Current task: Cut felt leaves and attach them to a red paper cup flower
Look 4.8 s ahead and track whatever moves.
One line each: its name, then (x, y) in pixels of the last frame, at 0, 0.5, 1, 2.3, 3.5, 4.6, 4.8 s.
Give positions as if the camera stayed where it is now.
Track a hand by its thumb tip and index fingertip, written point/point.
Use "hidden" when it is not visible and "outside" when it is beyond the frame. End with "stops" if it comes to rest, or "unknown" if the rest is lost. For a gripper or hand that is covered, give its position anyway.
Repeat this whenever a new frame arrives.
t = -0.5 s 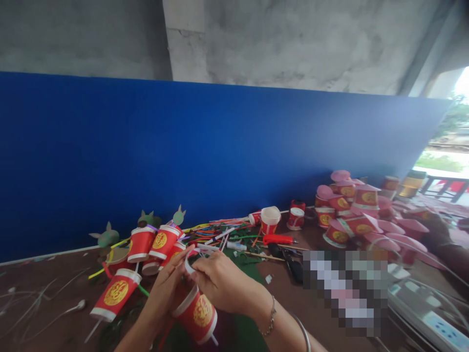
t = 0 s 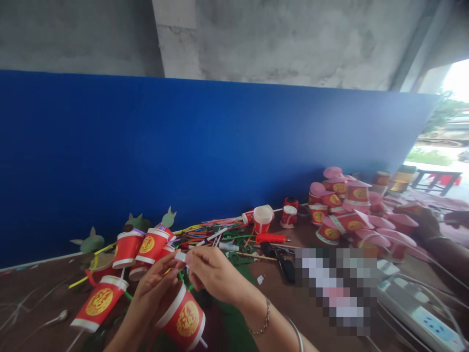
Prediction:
red paper cup with green and orange straws: (182, 318) (181, 302) (178, 311) (178, 314) (177, 336) (188, 345) (188, 316)
thin roll of tape: (186, 262) (191, 264) (179, 275) hidden (208, 298) stops
left hand: (180, 270)/(178, 256) (173, 271)/(174, 267) (174, 266)/(173, 265) (180, 272)/(182, 281) (171, 259)/(185, 275) (165, 258)/(184, 248) (181, 265)/(186, 254)
right hand: (188, 254)/(191, 282) (204, 231)/(192, 249) (175, 289)/(183, 292) (192, 272)/(200, 284) (196, 259)/(198, 266) (184, 293)/(180, 272) (189, 271)/(194, 251)

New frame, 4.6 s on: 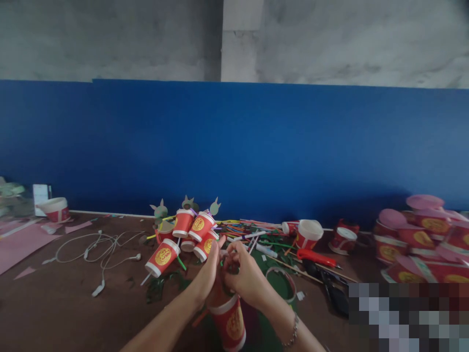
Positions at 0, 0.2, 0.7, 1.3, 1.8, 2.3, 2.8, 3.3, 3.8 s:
red paper cup with green and orange straws: (229, 321) (232, 297) (232, 289) (233, 295) (235, 292) (236, 291) (236, 305) (231, 327) (232, 296)
left hand: (216, 240)/(229, 237) (229, 251)/(231, 243) (230, 259)/(234, 255) (230, 259)/(235, 260) (230, 261)/(233, 259) (233, 260)/(236, 259) (238, 269)/(237, 270) (238, 290)/(239, 295) (237, 266)/(236, 265)
right hand: (229, 276)/(228, 257) (235, 258)/(240, 243) (234, 252)/(235, 258) (236, 252)/(235, 257) (236, 253)/(239, 260) (233, 257)/(236, 253) (237, 259)/(241, 264) (239, 270)/(236, 276) (274, 255)/(270, 251)

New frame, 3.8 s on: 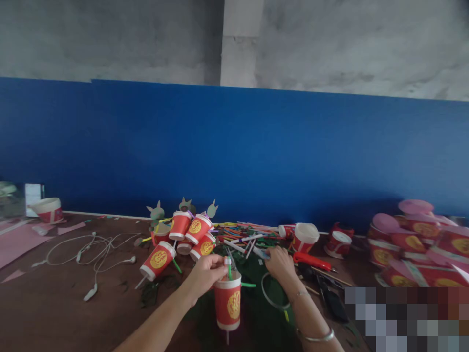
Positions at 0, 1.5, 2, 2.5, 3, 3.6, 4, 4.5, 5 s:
red paper cup with green and orange straws: (228, 300) (227, 296) (227, 292) (225, 289) (224, 285) (223, 285) (224, 285) (226, 291) (224, 295)
small white glue tube: (262, 254) (233, 261) (238, 256) (241, 254) (238, 259) (238, 259) (236, 259) (250, 248) (245, 255)
left hand: (233, 269)/(233, 268) (228, 261)/(232, 261) (224, 263)/(226, 272) (225, 260)/(227, 266) (224, 257)/(227, 264) (225, 257)/(227, 266) (226, 258)/(227, 268) (226, 258)/(232, 258) (227, 265)/(232, 270)
right hand: (270, 259)/(266, 254) (234, 262)/(231, 263) (229, 257)/(232, 261) (230, 253)/(229, 251) (231, 256)/(230, 263) (231, 257)/(231, 266) (232, 260)/(230, 265) (247, 251)/(246, 254) (231, 256)/(231, 261)

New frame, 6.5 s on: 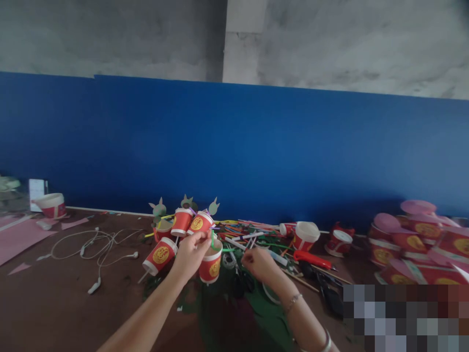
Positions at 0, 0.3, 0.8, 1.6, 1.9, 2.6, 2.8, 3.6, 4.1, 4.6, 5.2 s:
red paper cup with green and orange straws: (210, 265) (205, 264) (205, 264) (230, 297) (232, 299) stops
round dark green felt piece: (245, 283) (241, 284) (234, 287) (233, 250) (235, 250) (233, 253) stops
left hand: (212, 239)/(214, 239) (207, 238)/(209, 241) (208, 238)/(210, 241) (233, 264)/(235, 260) (237, 266)/(236, 265) (239, 268)/(239, 265) (239, 267)/(240, 265) (239, 270)/(238, 266) (241, 271)/(241, 265) (240, 270)/(240, 264) (235, 261)/(237, 258)
right hand: (248, 262)/(243, 268) (225, 280)/(220, 274) (232, 276)/(226, 275) (239, 249)/(232, 240) (239, 248)/(233, 240) (237, 251)/(230, 242) (236, 251)/(230, 243) (237, 251)/(230, 243) (235, 252)/(229, 244) (236, 251)/(229, 244) (236, 247)/(231, 241)

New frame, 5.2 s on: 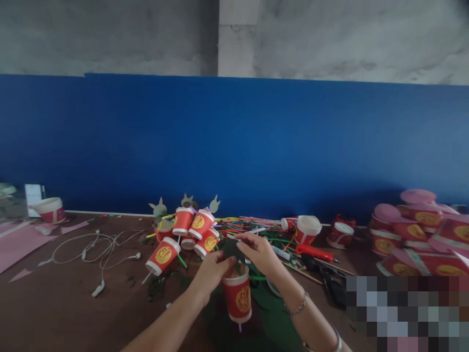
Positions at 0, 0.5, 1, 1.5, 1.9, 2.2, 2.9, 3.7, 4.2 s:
right hand: (239, 244)/(233, 238) (238, 252)/(239, 257) stops

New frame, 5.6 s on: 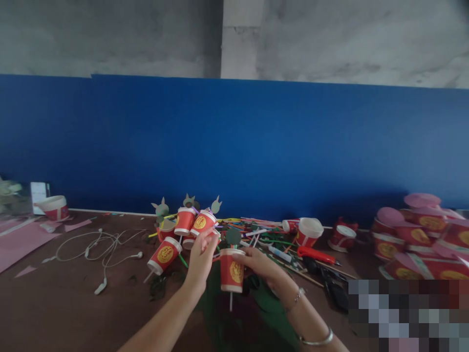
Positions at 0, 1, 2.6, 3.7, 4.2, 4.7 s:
red paper cup with green and orange straws: (232, 271) (224, 271) (224, 267) (224, 260) stops
thin roll of tape: (281, 285) (281, 285) (275, 274) (259, 251) stops
left hand: (218, 236)/(214, 230) (223, 273)/(233, 265) (228, 276)/(234, 273) (247, 275)/(254, 275) (247, 277)/(255, 277) (244, 268)/(251, 270)
right hand: (232, 255)/(230, 260) (243, 296)/(245, 300) (281, 284)/(277, 286) (256, 269)/(252, 269) stops

